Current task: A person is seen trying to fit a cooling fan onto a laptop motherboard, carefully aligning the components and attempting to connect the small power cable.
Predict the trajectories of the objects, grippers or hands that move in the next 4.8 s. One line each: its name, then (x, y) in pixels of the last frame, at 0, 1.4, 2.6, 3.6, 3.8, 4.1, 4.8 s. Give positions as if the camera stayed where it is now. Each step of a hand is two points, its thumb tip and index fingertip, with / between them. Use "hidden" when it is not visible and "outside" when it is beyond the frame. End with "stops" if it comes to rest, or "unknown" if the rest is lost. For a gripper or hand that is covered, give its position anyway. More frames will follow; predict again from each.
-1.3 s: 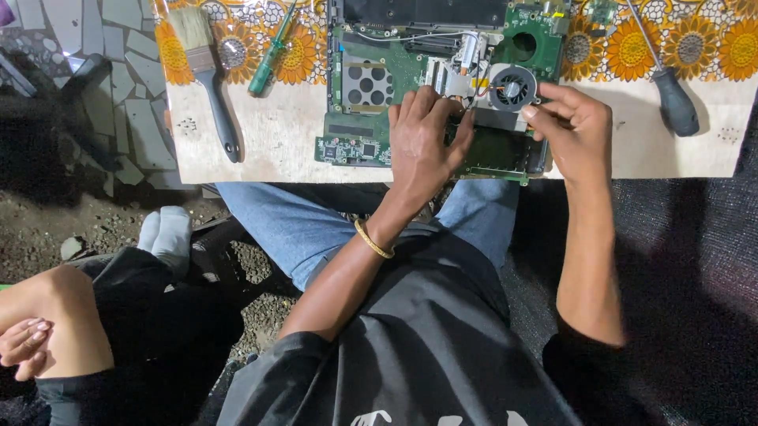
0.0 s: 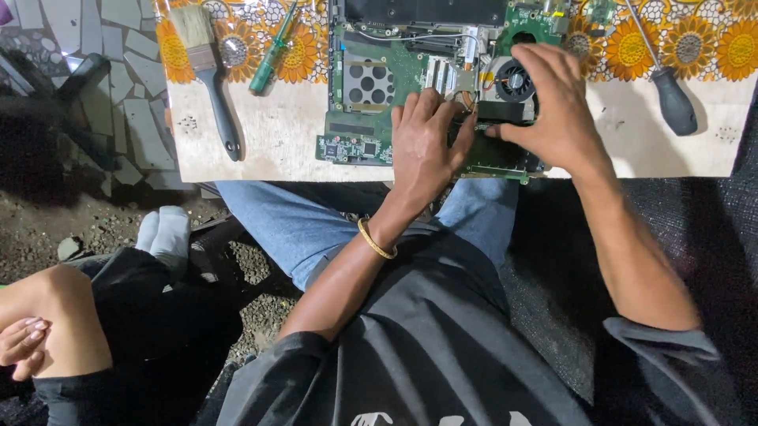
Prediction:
laptop cooling fan with heatsink: (500, 82) (382, 99) (624, 99) (605, 125) (599, 125) (599, 105) (598, 67)
left hand: (474, 118)/(462, 109) (336, 137)/(328, 126) (317, 141)/(313, 127) (322, 142)/(319, 128) stops
right hand: (496, 132)/(516, 49) (389, 145)/(389, 71) (585, 143)/(652, 86) (572, 166)/(631, 106) (568, 164)/(624, 105) (568, 147)/(624, 85) (565, 111)/(622, 42)

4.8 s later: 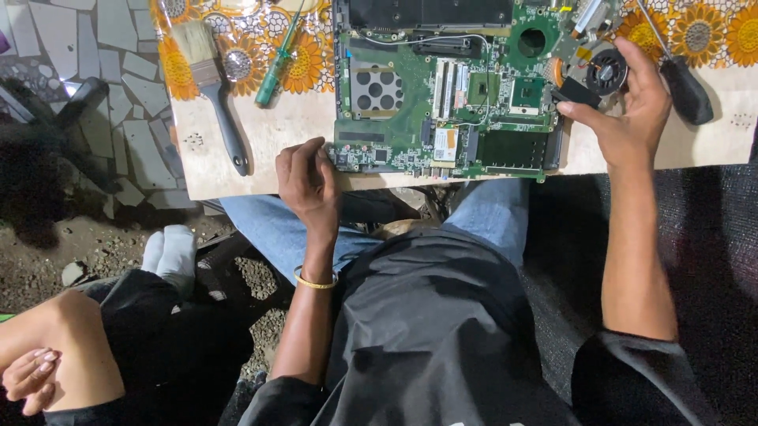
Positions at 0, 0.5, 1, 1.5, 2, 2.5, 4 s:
laptop cooling fan with heatsink: (593, 65) (603, 60) (608, 57) (605, 53) (603, 59) (595, 65) (565, 104)
right hand: (563, 109)/(616, 40) (572, 101)/(627, 36) (575, 95)/(633, 34) (570, 94)/(635, 34) (570, 98)/(634, 35) (569, 109)/(619, 42) (553, 153)/(581, 78)

